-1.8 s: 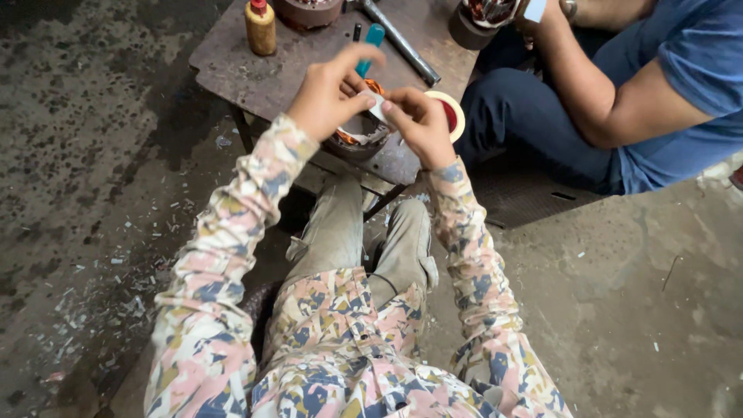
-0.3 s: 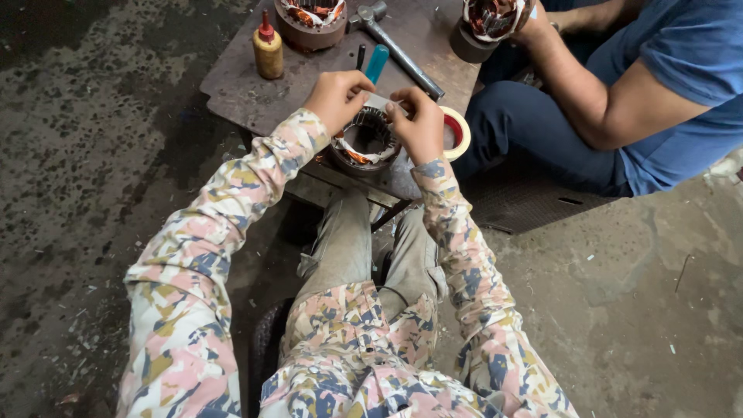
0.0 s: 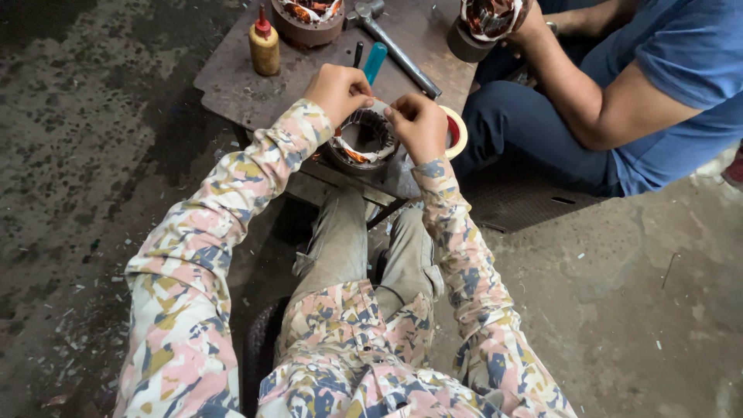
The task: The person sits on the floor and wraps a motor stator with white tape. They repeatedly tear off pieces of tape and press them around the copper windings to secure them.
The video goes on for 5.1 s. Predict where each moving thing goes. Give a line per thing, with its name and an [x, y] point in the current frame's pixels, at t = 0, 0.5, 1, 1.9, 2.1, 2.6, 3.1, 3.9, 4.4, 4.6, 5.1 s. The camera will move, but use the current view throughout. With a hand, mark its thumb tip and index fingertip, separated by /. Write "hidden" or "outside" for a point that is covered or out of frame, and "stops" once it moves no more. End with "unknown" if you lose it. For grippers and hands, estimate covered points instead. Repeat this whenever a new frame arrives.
strip of white tape: [378, 107] [376, 107] [376, 108] hidden hidden hidden [365, 97] hidden hidden hidden hidden
left hand: [371, 102]/[366, 94] [372, 103]/[363, 94] [370, 104]/[361, 95] [374, 107]/[370, 102] [367, 111]/[366, 105] [368, 113]/[367, 106] [371, 102]/[371, 93] [361, 83]/[358, 81] [374, 94]/[375, 90] [378, 102]/[377, 99] [373, 92]/[376, 74]
right hand: [388, 112]/[396, 111] [382, 111]/[392, 108] [383, 113]/[393, 112] [384, 114]/[384, 104] [388, 117]/[385, 107] [380, 121]/[388, 112] [375, 102]/[380, 99] [385, 95]/[394, 89] [381, 104]/[389, 102] [379, 109]/[388, 101] [377, 115]/[383, 103]

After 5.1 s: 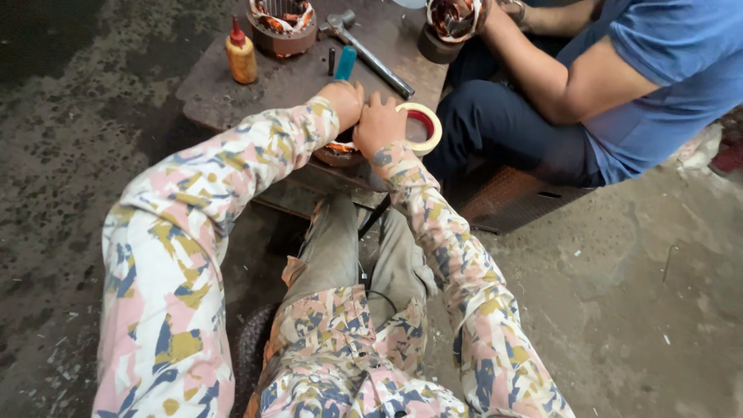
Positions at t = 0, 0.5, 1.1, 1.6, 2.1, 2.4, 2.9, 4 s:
motor stator with copper windings and white tape: [342, 137] [347, 140] [349, 129] [359, 137] [365, 132] [361, 133] [352, 139] [350, 138]
left hand: [355, 101]/[356, 84] [354, 112]/[359, 105] [346, 97]/[347, 99] [364, 95]/[364, 98] [368, 86]/[361, 89] [361, 87]/[358, 94] [350, 91]/[349, 95] [339, 88]/[335, 95]
right hand: [360, 123]/[365, 111] [359, 114]/[363, 104] [366, 109]/[369, 84] [371, 106]/[371, 97] [365, 92]/[374, 93] [362, 94]/[362, 91] [357, 90]/[363, 95] [359, 113]/[350, 97]

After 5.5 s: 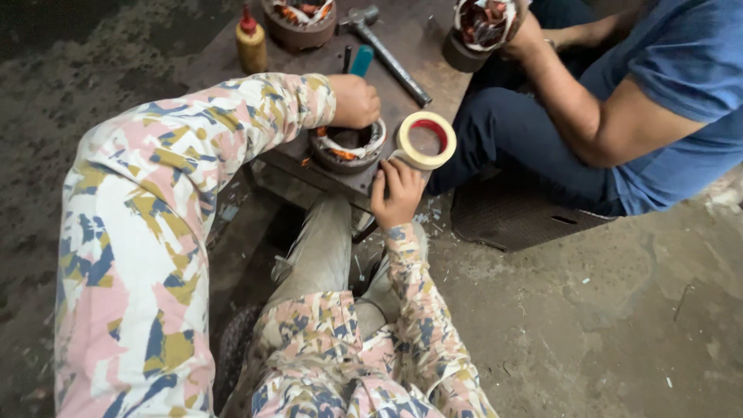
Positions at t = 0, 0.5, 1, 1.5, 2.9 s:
masking tape roll with red core: [426, 139] [426, 139] [426, 139] [426, 139] [432, 176]
left hand: [361, 113]/[364, 108] [340, 108]/[342, 106] [360, 107]/[363, 104] [374, 161]/[365, 149] [329, 240]/[334, 224]
right hand: [380, 173]/[383, 160] [382, 175]/[384, 160] [381, 174]/[382, 159] [383, 177]/[386, 162] [418, 188]/[432, 183]

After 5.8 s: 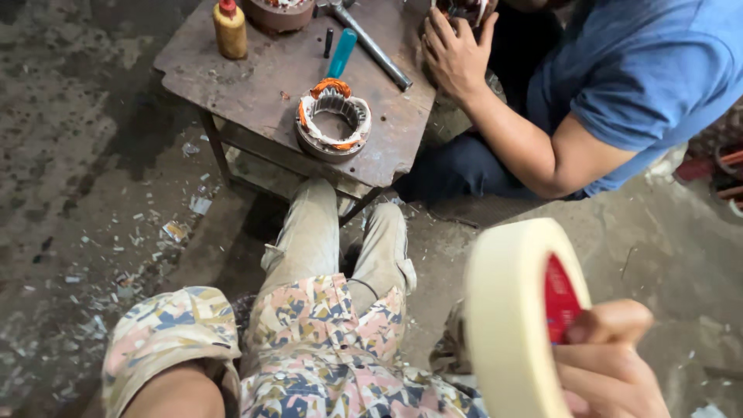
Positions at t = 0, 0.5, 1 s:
masking tape roll with red core: [528, 319] [451, 117] [399, 129]
strip of white tape: hidden [383, 304] [348, 130]
right hand: [544, 372]/[553, 363] [423, 139]/[444, 136] [387, 128]/[388, 108]

